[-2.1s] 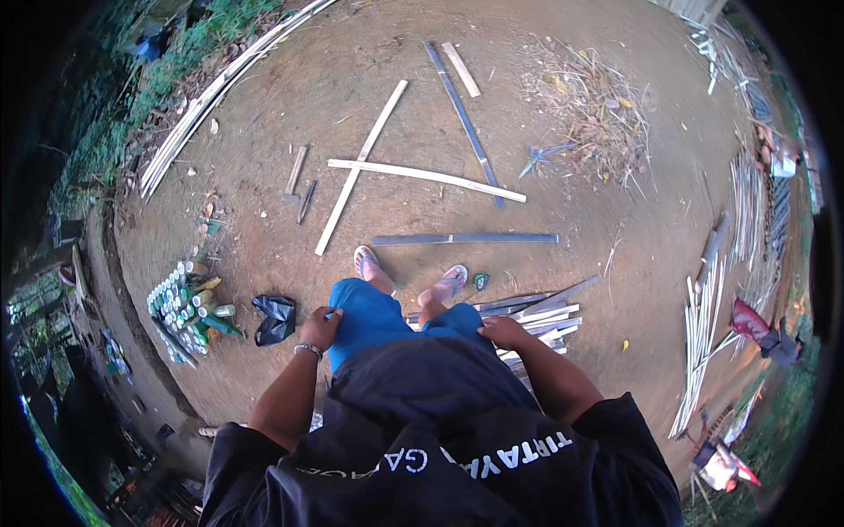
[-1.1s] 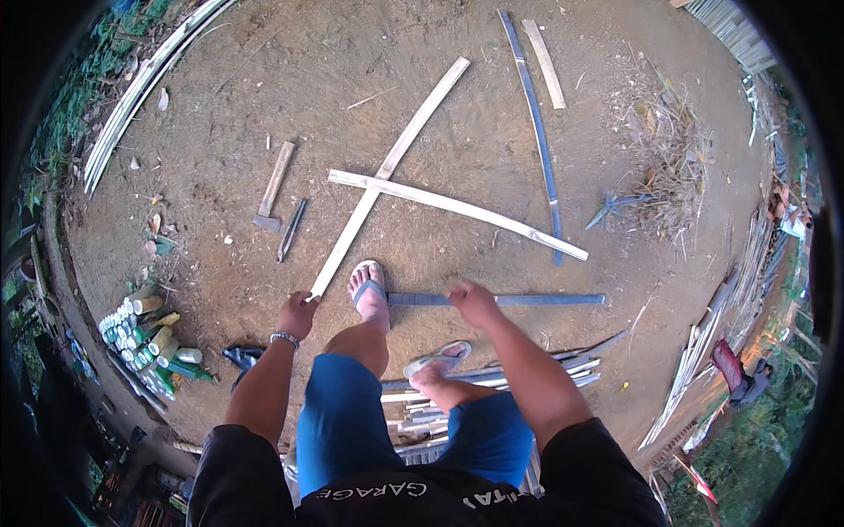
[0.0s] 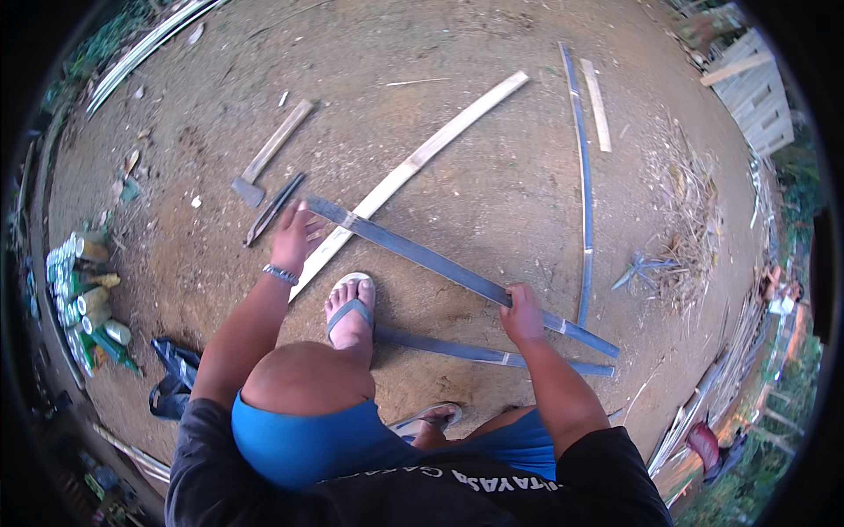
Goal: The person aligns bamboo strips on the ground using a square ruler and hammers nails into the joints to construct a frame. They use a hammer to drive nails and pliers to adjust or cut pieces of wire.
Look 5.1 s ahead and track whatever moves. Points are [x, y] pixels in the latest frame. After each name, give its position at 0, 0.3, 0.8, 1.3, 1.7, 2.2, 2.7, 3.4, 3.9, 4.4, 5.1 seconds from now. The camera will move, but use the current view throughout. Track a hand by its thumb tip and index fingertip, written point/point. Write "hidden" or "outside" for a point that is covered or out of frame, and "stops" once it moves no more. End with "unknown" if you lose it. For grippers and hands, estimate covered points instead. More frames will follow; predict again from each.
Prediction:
long bamboo strip: [464, 278] [462, 273] [471, 279] [469, 287] [467, 289] [471, 283] [470, 284] [473, 281] [472, 283] [470, 285] [510, 282]
long bamboo strip: [396, 179] [396, 179] [396, 179] [396, 179] [396, 179] [387, 186] [390, 184] [373, 196] [385, 191] [380, 170] [381, 162]
left hand: [302, 205]/[304, 204] [301, 231]/[304, 223] [307, 291]/[311, 283] [315, 315]/[318, 300] [317, 315]/[319, 302] [288, 301]/[280, 283] [287, 309]/[284, 293] [265, 296]/[289, 307] [296, 304]/[301, 308] [296, 301]/[278, 289] [309, 270]/[289, 251]
right hand: [502, 307]/[507, 289] [519, 303]/[519, 284] [521, 289]/[522, 269] [508, 296]/[511, 275] [499, 298]/[504, 277] [496, 301]/[501, 275] [486, 301]/[488, 274] [482, 299]/[486, 273] [477, 302]/[482, 272] [478, 298]/[482, 275] [519, 304]/[527, 284]

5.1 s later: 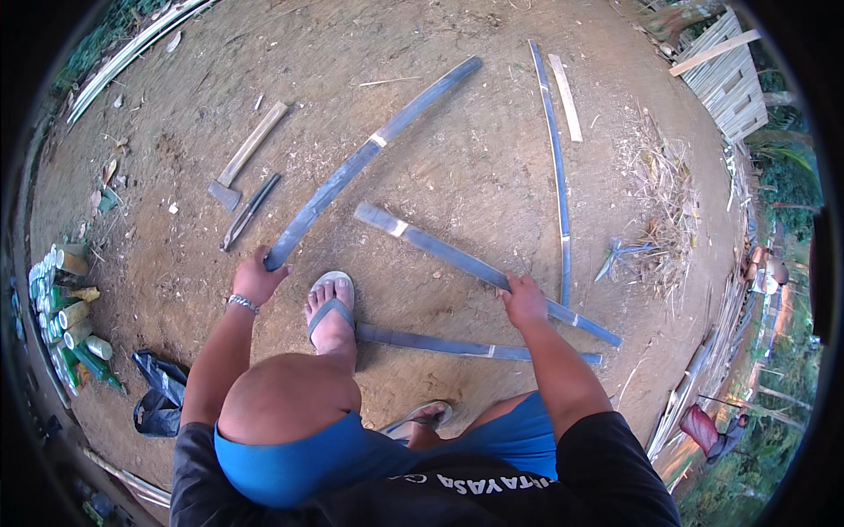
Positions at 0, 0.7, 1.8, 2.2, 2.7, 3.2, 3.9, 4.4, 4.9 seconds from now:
long bamboo strip: [491, 275] [492, 278] [484, 300] [490, 181] [484, 191] [483, 178] [482, 157] stops
long bamboo strip: [356, 162] [340, 196] [346, 184] [340, 179] [334, 176] [332, 171] [332, 160] [329, 175] [332, 194]
dark bamboo strip with pencil marks: [481, 350] [481, 350] [481, 350] [481, 350] [481, 350] [481, 350] [489, 350] [499, 319] [502, 302]
left hand: [288, 270]/[267, 253] [256, 334]/[247, 325] [298, 264]/[290, 245] [311, 227]/[305, 204] [312, 220]/[309, 199] [311, 217]/[307, 197] [307, 214]/[302, 193] [311, 218]/[306, 197] [313, 234]/[308, 212]
right hand: [502, 294]/[508, 274] [500, 300]/[509, 282] [484, 327]/[497, 312] [482, 223]/[513, 196] [482, 347]/[495, 335] [472, 313]/[486, 306] [489, 346]/[491, 360] [538, 328]/[535, 331] [548, 323]/[544, 323]

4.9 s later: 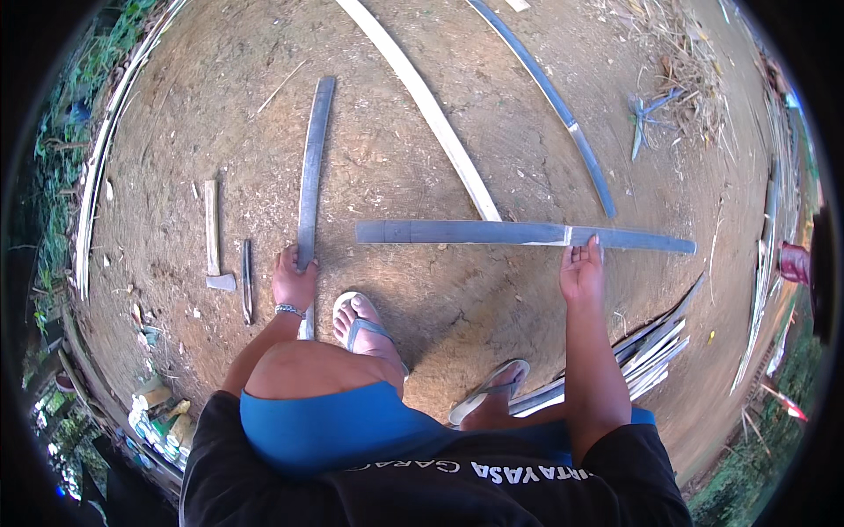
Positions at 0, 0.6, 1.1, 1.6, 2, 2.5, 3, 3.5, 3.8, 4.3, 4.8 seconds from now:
long bamboo strip: [307, 217] [314, 259] [313, 267] [307, 267] [319, 315] [327, 333] [321, 317] [320, 318] [321, 316] [320, 314] [321, 299]
dark bamboo strip with pencil marks: [534, 233] [504, 267] [496, 271] [497, 267] [504, 222] [502, 238] [487, 222] [480, 227] stops
left hand: [312, 264]/[296, 247] [319, 296]/[302, 283] [320, 284]/[301, 267] [328, 213]/[308, 187] [332, 266]/[317, 239] [343, 283]/[327, 256] [346, 234]/[314, 203] [349, 236]/[315, 202] [350, 239]/[316, 205] [350, 238]/[318, 205] [334, 202]/[332, 197]
right hand: [596, 237]/[592, 237] [547, 275]/[542, 275] [511, 282]/[522, 266] [516, 276]/[511, 257] [529, 250]/[526, 223] [525, 260]/[515, 232] [509, 246]/[492, 215] [502, 250]/[485, 221] stops

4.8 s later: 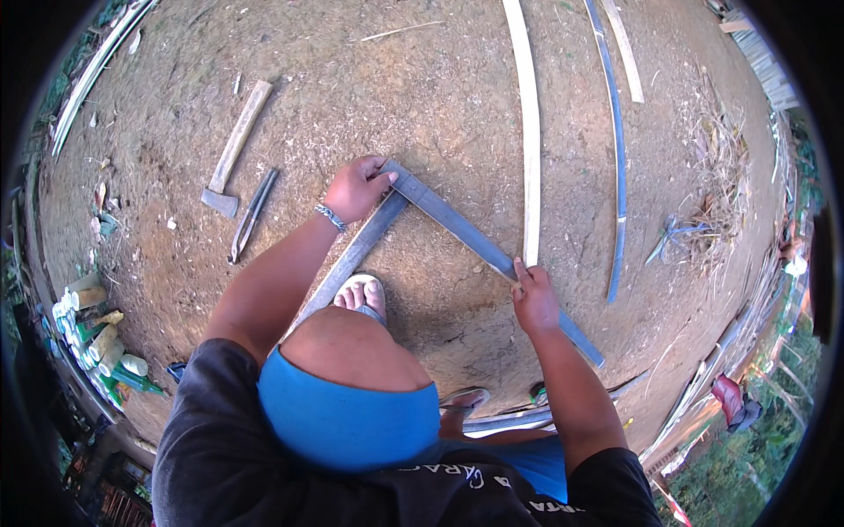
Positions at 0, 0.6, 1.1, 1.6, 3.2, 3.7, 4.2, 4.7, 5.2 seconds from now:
hammer with wooden handle: [235, 146] [235, 146] [235, 146] [235, 146] [239, 144] [267, 163] [465, 329] [461, 295] [457, 292]
left hand: [392, 176]/[388, 168] [395, 180]/[389, 174] [385, 176]/[388, 173] [385, 168]/[386, 168] [263, 139]/[248, 132] [267, 178]/[260, 152] [446, 322]/[476, 314] [392, 179]/[384, 178] [396, 173]/[384, 178]
right hand: [516, 290]/[515, 261] [513, 294]/[514, 265] [511, 293]/[513, 265] [516, 292]/[515, 263] [518, 296]/[520, 266] [515, 295]/[516, 264] [516, 294]/[514, 264] [513, 295]/[514, 265] [468, 320]/[468, 286]

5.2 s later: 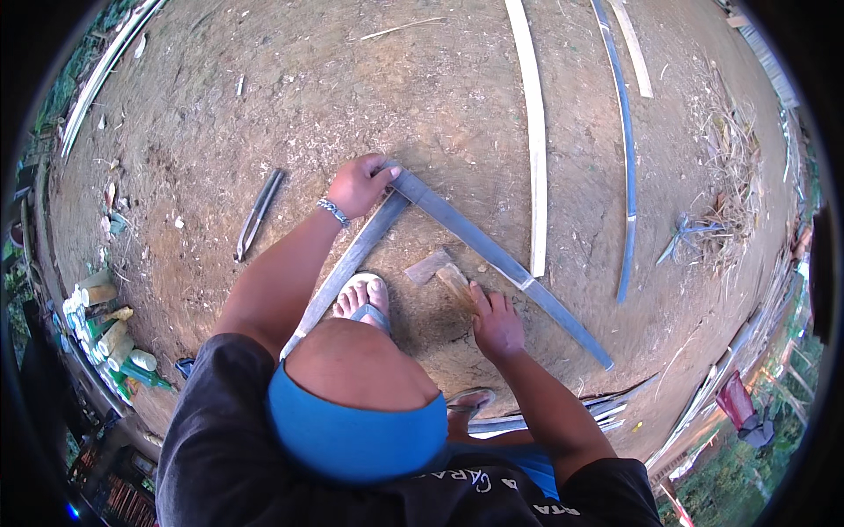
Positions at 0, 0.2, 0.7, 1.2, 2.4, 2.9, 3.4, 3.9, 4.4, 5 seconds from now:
hammer with wooden handle: [463, 291] [465, 289] [454, 253] [454, 242] [446, 247] [446, 239] [448, 235] [454, 223] [467, 238] [451, 233]
right hand: [473, 319]/[473, 285] [483, 320]/[482, 283] [453, 288]/[463, 263] [453, 270]/[464, 247] [449, 279]/[459, 256] [450, 274]/[460, 252] [453, 266]/[467, 242] [456, 260]/[468, 234] [455, 265]/[471, 241] [449, 262]/[463, 251]

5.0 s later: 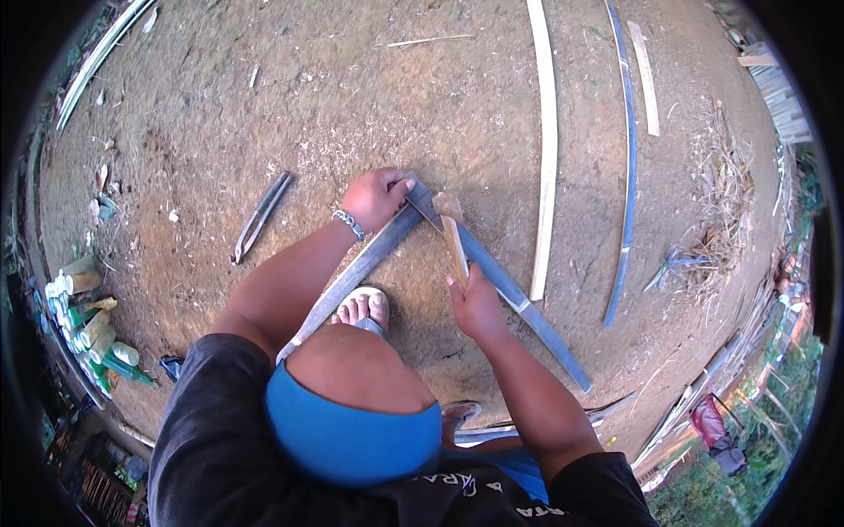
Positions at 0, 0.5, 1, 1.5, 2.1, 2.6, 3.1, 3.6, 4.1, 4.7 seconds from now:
long bamboo strip: [343, 285] [343, 285] [343, 285] [343, 285] [343, 285] [336, 298] [338, 302] [343, 315] [331, 339] [331, 349]
dark bamboo strip with pencil marks: [506, 286] [505, 285] [504, 286] [503, 287] [504, 287] [504, 285] [513, 281] [529, 299] [527, 319] [522, 330]
hammer with wooden handle: [456, 252] [459, 246] [461, 243] [472, 242] [451, 248] [482, 305] [481, 320] stops
left hand: [410, 181]/[400, 188] [407, 185]/[396, 193] [404, 185]/[395, 192] [400, 187]/[391, 192] [403, 188]/[389, 190] [380, 257]/[367, 233] [382, 270]/[366, 244] [392, 290]/[377, 259] [387, 305]/[375, 292] [387, 313]/[373, 304]
right hand: [452, 281]/[465, 270] [452, 275]/[465, 267] [451, 272]/[466, 263] [452, 269]/[461, 263] [446, 278]/[458, 272] [486, 333]/[503, 313] [478, 274]/[492, 244] [500, 296]/[507, 265] [482, 320]/[486, 294] [455, 295]/[465, 289]

